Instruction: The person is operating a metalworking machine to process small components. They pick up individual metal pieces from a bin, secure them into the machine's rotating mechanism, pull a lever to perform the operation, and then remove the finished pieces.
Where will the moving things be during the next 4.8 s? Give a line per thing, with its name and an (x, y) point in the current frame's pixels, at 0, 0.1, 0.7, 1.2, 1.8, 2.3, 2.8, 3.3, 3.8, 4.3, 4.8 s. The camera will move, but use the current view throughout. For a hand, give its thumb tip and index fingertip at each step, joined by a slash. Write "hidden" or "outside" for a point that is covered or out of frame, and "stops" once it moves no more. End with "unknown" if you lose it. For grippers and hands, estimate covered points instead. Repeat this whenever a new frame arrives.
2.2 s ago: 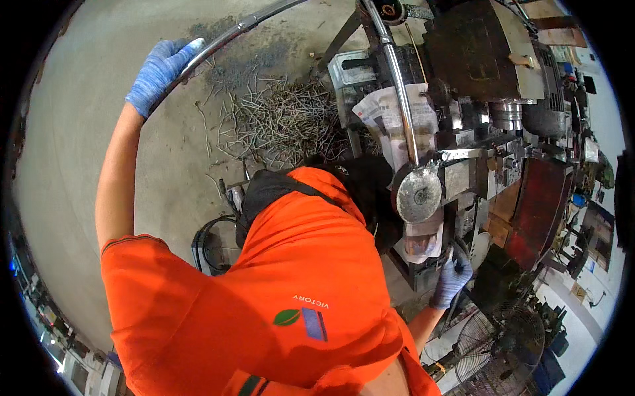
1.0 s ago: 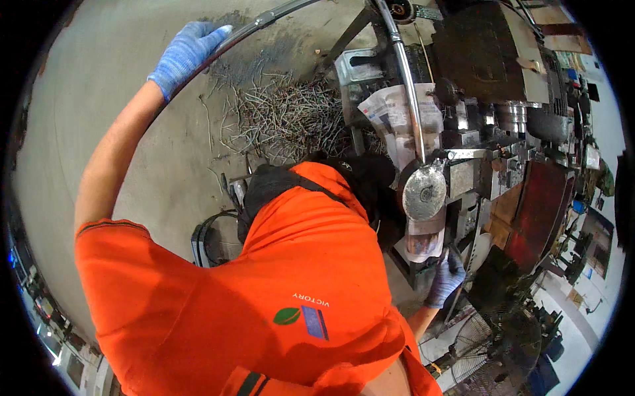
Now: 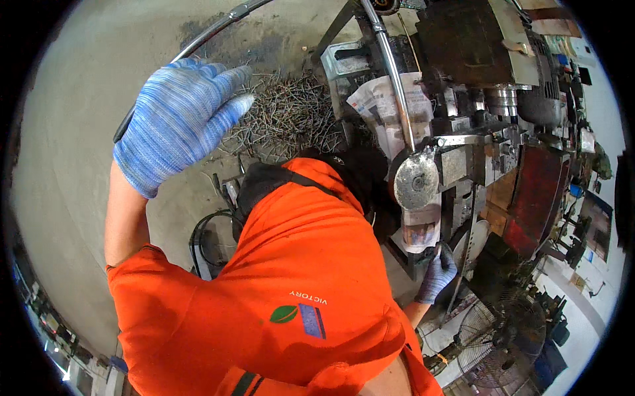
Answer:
wooden-handled brush: (516, 47) (516, 47) (516, 47) (516, 47) (516, 47) (519, 52) (499, 127) (525, 121) (519, 48) stops
left hand: (245, 99)/(240, 72) (245, 100)/(241, 75) (242, 106)/(230, 93) (264, 115)/(259, 94) (505, 50)/(509, 27) (500, 54)/(502, 41) (489, 129)/(488, 120) (514, 109)/(509, 101) (498, 39)/(497, 26) (400, 62)/(395, 51) (386, 60)/(382, 54)
right hand: (436, 248)/(439, 244) (436, 248)/(439, 244) (435, 248)/(438, 245) (431, 251)/(433, 249) (419, 259)/(422, 260) (414, 258)/(417, 261) (413, 262)/(416, 263) (414, 265)/(417, 266) (408, 278)/(406, 282) (366, 323)/(357, 324) (374, 301)/(375, 306)

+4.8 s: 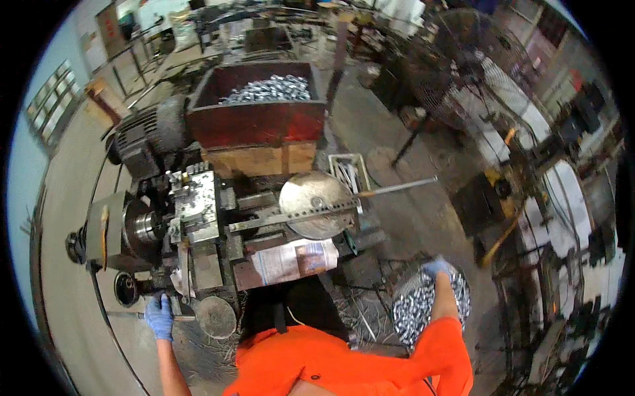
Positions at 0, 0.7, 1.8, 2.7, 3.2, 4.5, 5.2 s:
long metal clamp lever: (107, 322) (107, 322) (107, 322) (129, 351) (128, 353) (106, 348) (106, 348)
steel lever with large disc hub: (399, 187) (399, 187) (399, 187) (399, 187) (399, 187) (403, 186) (415, 232)
small metal fitting: hidden (323, 254) (239, 264) (186, 208) (191, 205) (184, 212) (184, 212)
left hand: (163, 297)/(162, 295) (220, 263)/(231, 262) (212, 276)/(214, 280) (139, 354)/(135, 356) (137, 358)/(132, 358) (162, 315)/(160, 315) (143, 286)/(140, 292)
right hand: (423, 269)/(433, 262) (318, 276)/(318, 263) (226, 307)/(215, 290) (170, 242)/(180, 221) (166, 246)/(181, 226) (385, 194)/(393, 181) (435, 257)/(446, 255)

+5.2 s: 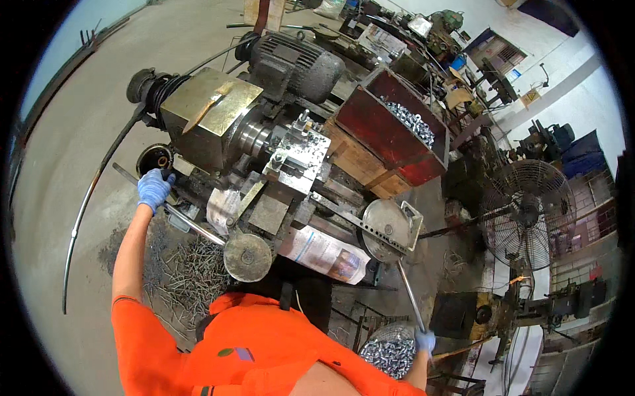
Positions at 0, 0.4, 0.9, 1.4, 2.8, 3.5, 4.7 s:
steel lever with large disc hub: (412, 297) (405, 307) (404, 306) (403, 307) (397, 310) stops
right hand: (414, 325)/(422, 329) (408, 351)/(415, 355) (408, 351)/(413, 355) (408, 353)/(412, 355) (399, 357)/(406, 361) (397, 358)/(403, 364) (392, 360)/(398, 365)

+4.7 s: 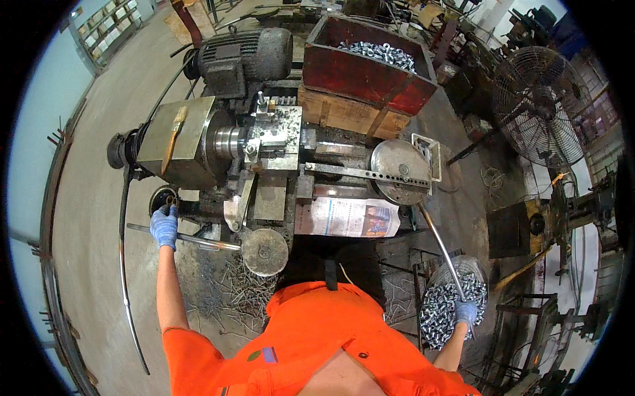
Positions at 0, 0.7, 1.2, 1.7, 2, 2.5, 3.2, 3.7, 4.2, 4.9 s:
wooden-handled brush: (173, 139) (173, 139) (173, 139) (173, 139) (173, 139) (173, 139) (173, 139) (173, 139) (180, 140) (232, 143)
steel lever with large disc hub: (443, 252) (443, 249) (472, 194) (467, 179) stops
left hand: (174, 205)/(168, 206) (174, 207)/(169, 210) (178, 208)/(176, 212) (154, 163)/(142, 153) (134, 203)/(129, 196) (203, 238)/(200, 239) (205, 244)/(201, 242) (163, 166)/(150, 153) (171, 159)/(164, 149) (228, 150)/(227, 142)
right hand: (458, 303)/(465, 306) (445, 271)/(459, 268) (467, 194)/(478, 187) (427, 215)/(441, 207) (430, 236)/(439, 234) (426, 240)/(431, 238) (415, 254)/(419, 253) (401, 245)/(406, 242) (397, 251)/(402, 249) (398, 258)/(403, 257)

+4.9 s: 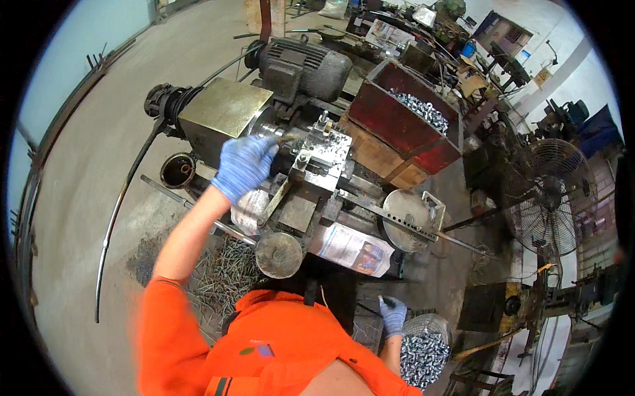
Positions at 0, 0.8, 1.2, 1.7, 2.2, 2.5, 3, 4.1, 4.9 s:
long metal clamp lever: (113, 218) (113, 218) (113, 218) (113, 218) (140, 225) (140, 200) (146, 182) hidden (142, 224)
wooden-handled brush: (280, 142) (222, 112) stops
small metal fitting: (286, 146) (286, 146) (286, 146) (286, 146) (287, 147) (280, 143) (404, 103) hidden hidden
small metal fitting: hidden hidden hidden hidden hidden hidden hidden (415, 332) (392, 267)
left hand: (276, 146)/(277, 139) (219, 127)/(216, 117) (188, 139)/(181, 124) (101, 199)/(98, 201) (139, 240)/(137, 256) (145, 209)/(140, 215) (148, 196)/(143, 199) (191, 161)/(187, 161) (244, 180)/(244, 174)
right hand: (379, 299)/(384, 299) (385, 294)/(390, 294) (393, 296)/(398, 296) (330, 183)/(340, 166) (269, 163)/(287, 151) (265, 158)/(283, 151) (378, 109)/(392, 110) (419, 330)/(426, 334) (410, 288)/(419, 283)

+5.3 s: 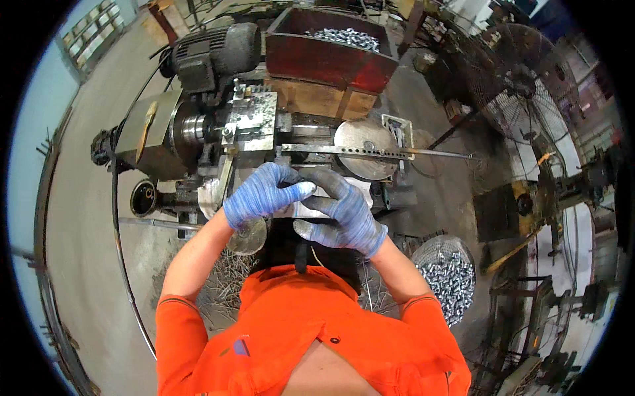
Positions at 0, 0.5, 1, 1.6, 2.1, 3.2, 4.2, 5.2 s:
long metal clamp lever: (117, 243) (117, 243) (117, 243) (124, 264) (127, 273) (104, 256) stops
steel lever with large disc hub: (443, 154) (443, 154) (443, 154) (443, 154) (443, 154) (436, 155) (446, 214) (441, 224)
small metal fitting: (301, 186) (279, 173) (222, 148) (218, 127) (217, 123) (218, 128) stops
left hand: (312, 185)/(302, 192) (281, 159)/(287, 173) (173, 174)/(182, 179) (129, 272)/(138, 279) (134, 285)/(131, 288) (181, 228)/(178, 227) (152, 201)/(148, 201) (158, 195)/(154, 199)
right hand: (301, 225)/(301, 201) (271, 208)/(277, 184) (222, 174)/(226, 151) (213, 146)/(224, 130) (204, 147)/(219, 130) (411, 147)/(418, 145) (439, 214)/(450, 214) (459, 269)/(466, 270)

